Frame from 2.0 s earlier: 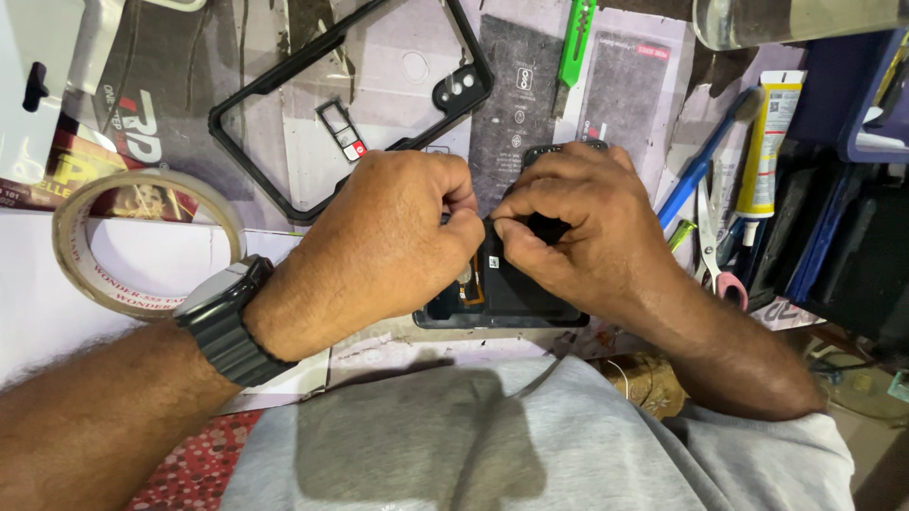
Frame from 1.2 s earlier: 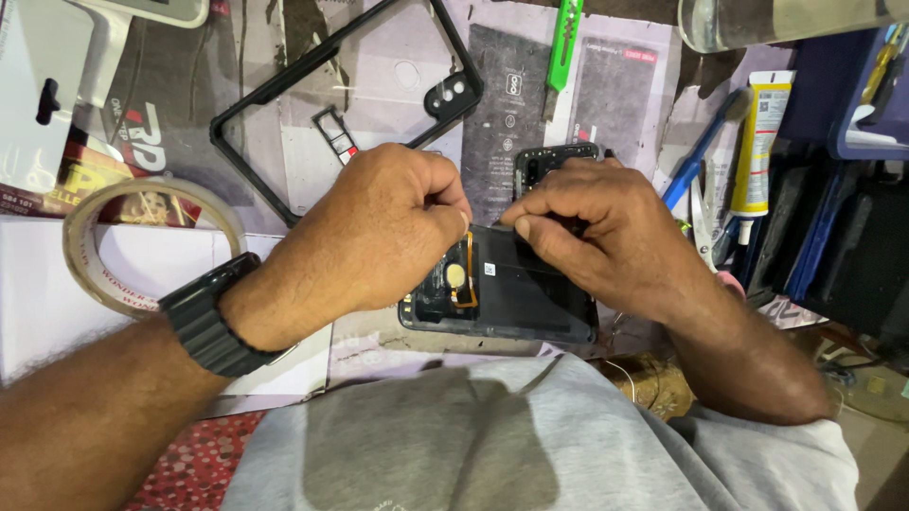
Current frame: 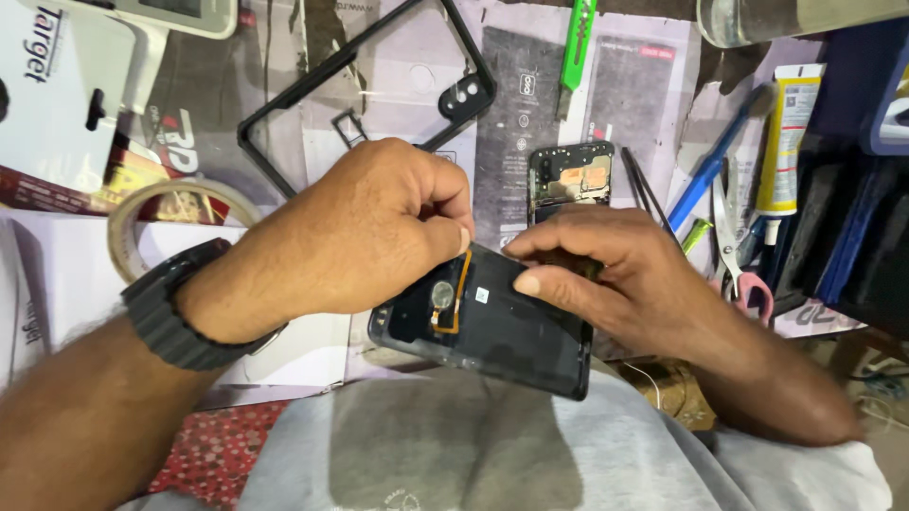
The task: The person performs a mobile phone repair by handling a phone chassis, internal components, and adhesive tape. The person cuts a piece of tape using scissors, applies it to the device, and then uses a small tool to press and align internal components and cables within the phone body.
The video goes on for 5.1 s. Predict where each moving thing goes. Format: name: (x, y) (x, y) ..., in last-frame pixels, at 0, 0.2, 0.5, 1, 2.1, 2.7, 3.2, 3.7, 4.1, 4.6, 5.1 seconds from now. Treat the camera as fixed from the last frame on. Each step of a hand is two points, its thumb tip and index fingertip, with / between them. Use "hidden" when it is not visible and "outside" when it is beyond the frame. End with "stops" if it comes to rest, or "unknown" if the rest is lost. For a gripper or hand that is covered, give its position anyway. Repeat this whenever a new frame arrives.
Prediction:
black phone back cover with orange flex cable: (486, 315) (481, 312) (441, 334) (426, 329) (389, 228) (507, 261) (508, 289) (512, 292) (512, 300) (524, 311) (490, 310)
left hand: (460, 234)/(451, 249) (457, 233)/(448, 247) (448, 252)/(420, 266) (444, 251)/(418, 275) (358, 198)/(366, 204) (494, 185)/(491, 194) (493, 218)/(485, 230) (494, 208)/(488, 229) (494, 214)/(488, 235) (507, 225)/(496, 241) (488, 220)/(485, 226)
right hand: (525, 284)/(514, 257) (517, 267)/(504, 263) (602, 214)/(591, 205) (630, 226)/(622, 208) (688, 254)/(654, 254) (577, 256)/(550, 224) (546, 256)/(520, 241) (555, 253)/(526, 242) (545, 251)/(521, 241) (527, 247)/(532, 253) (578, 240)/(563, 250)

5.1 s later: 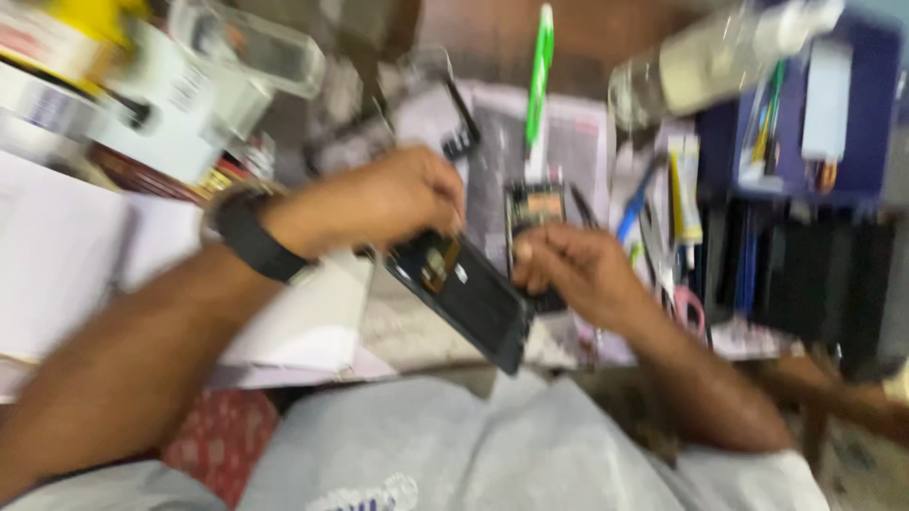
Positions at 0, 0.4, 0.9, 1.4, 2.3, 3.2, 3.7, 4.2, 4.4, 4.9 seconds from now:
black phone back cover with orange flex cable: (460, 295) (398, 285) (365, 233) (353, 249) (332, 275) (306, 296) (417, 284) (425, 285) stops
left hand: (456, 225)/(455, 231) (405, 213)/(407, 225) (340, 219)/(348, 218) unknown
right hand: (524, 248)/(514, 259) (559, 261)/(546, 248) (557, 258)/(551, 242) (583, 246)/(564, 242) (607, 252)/(600, 243) (616, 281)/(616, 263) (540, 273)/(542, 242) (487, 277)/(475, 253) (480, 275)/(470, 248) (479, 259)/(469, 241)

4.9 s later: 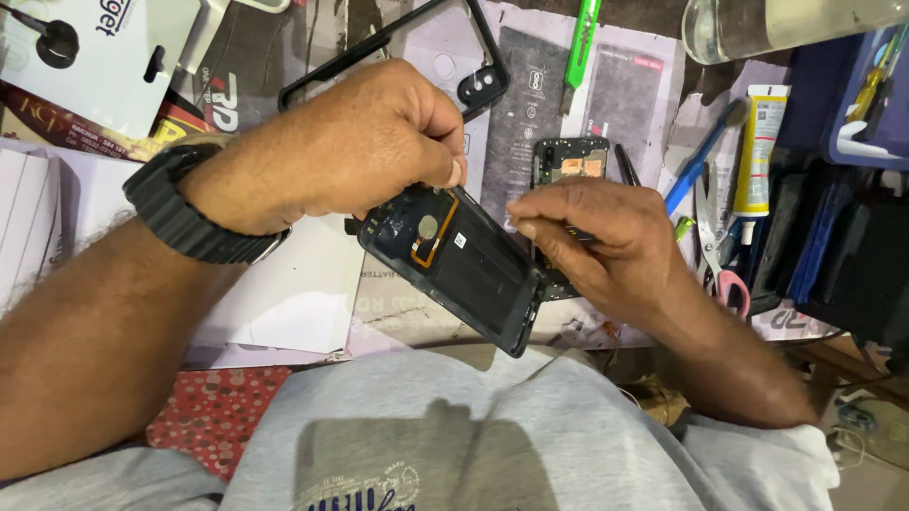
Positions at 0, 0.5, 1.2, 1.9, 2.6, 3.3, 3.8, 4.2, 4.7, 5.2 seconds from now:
black phone back cover with orange flex cable: (452, 261) (456, 254) (460, 257) (481, 261) (502, 239) (504, 233) (498, 233) (501, 235) stops
left hand: (455, 177)/(448, 189) (460, 174)/(449, 189) (465, 178)/(450, 193) (468, 187)/(463, 193) (489, 166)/(479, 174) (489, 167)/(474, 177) (490, 173)/(487, 165) (498, 179)/(492, 176) (498, 171)/(488, 178) (497, 175)/(487, 183)
right hand: (520, 231)/(511, 208) (507, 237)/(492, 218) (517, 229)/(515, 213) (511, 211)/(546, 173) (518, 190)/(563, 170) (520, 189)/(566, 173) (521, 195)/(578, 178) (522, 193)/(577, 172) (516, 188)/(534, 170) (517, 188)/(530, 169)

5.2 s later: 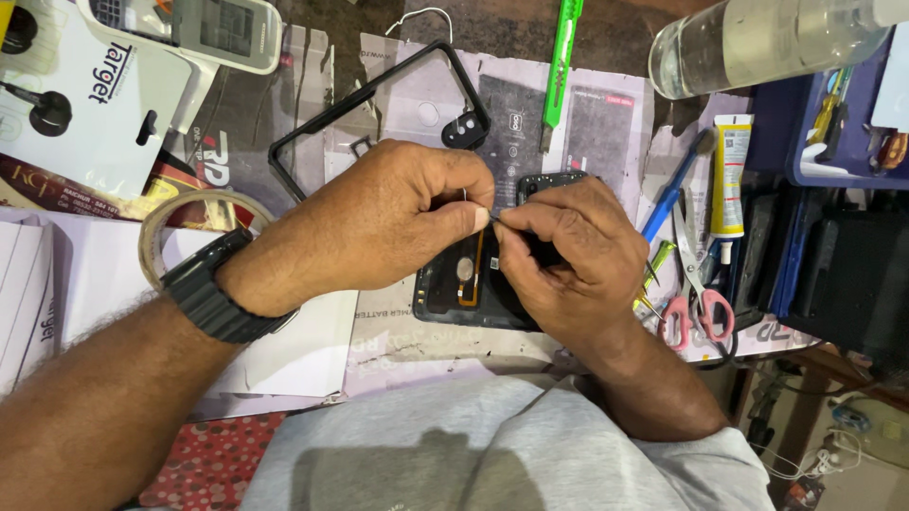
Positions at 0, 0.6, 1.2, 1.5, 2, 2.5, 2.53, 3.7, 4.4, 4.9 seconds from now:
black phone back cover with orange flex cable: (494, 278) (494, 283) (494, 276) (496, 277) (501, 273) (503, 281) (503, 282) (522, 243) (515, 244) (514, 246)
left hand: (482, 219)/(473, 227) (485, 218)/(475, 224) (481, 210)/(469, 223) (478, 212)/(468, 220) (473, 211)/(472, 225) (470, 222)/(470, 231) (470, 222)/(470, 231) (486, 203)/(491, 194) (482, 196)/(487, 199) (484, 198)/(488, 202)
right hand: (502, 229)/(513, 213) (519, 220)/(528, 216) (529, 220)/(535, 214) (540, 218)/(543, 212) (599, 203)/(586, 205) (601, 198)/(590, 201) (601, 197)/(590, 200) (516, 211)/(525, 200) stops

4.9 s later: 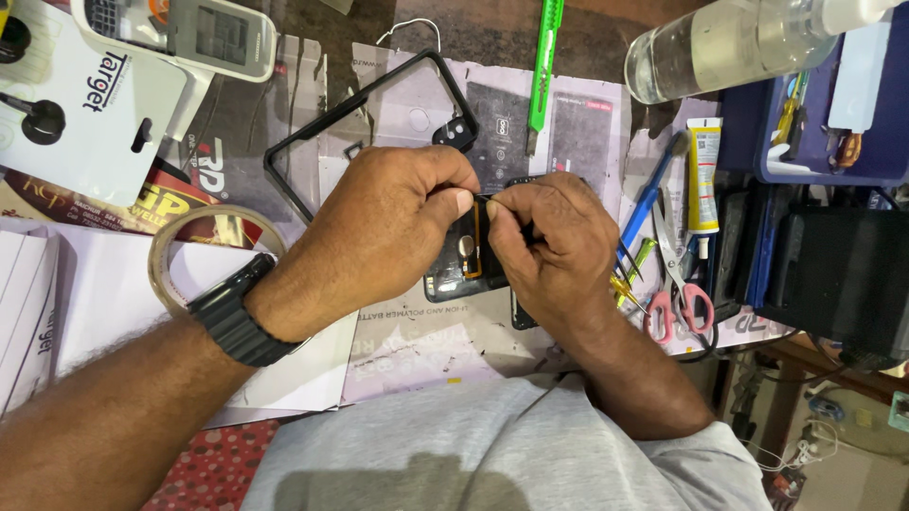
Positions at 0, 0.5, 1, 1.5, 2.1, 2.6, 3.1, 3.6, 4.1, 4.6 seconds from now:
black phone back cover with orange flex cable: (497, 244) (495, 245) (496, 250) (496, 258) (499, 307) (490, 308) (487, 307) (485, 293) (511, 257) (634, 114)
left hand: (467, 198)/(471, 201) (470, 203)/(475, 199) (471, 205)/(471, 207) (471, 211)/(475, 211) (465, 238)/(465, 250) (458, 238)/(456, 254) (457, 238)/(454, 254) (450, 225)/(449, 237) (458, 180)/(456, 216) (459, 166)/(452, 211)
right hand: (497, 206)/(504, 205) (498, 205)/(513, 219) (497, 209)/(517, 227) (495, 213)/(519, 223) (495, 253)/(491, 258) (501, 251)/(483, 257) (517, 270)/(500, 248) (531, 354)/(550, 318) (581, 292)/(591, 283) (676, 157)/(693, 151)

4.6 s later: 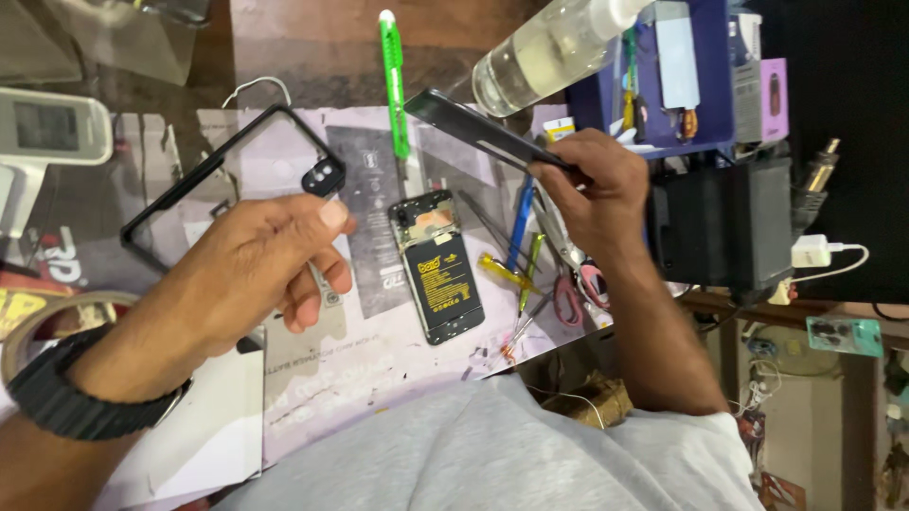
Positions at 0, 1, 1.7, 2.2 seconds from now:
black phone back cover with orange flex cable: (490, 136) (494, 96) (498, 94) (433, 132)
left hand: (330, 212)/(344, 252) (341, 231)/(351, 260) (340, 233)/(357, 253) (256, 157)/(280, 187)
right hand: (534, 165)/(544, 158) (533, 133)/(537, 130) (536, 132)/(545, 118) (450, 230)/(465, 214)

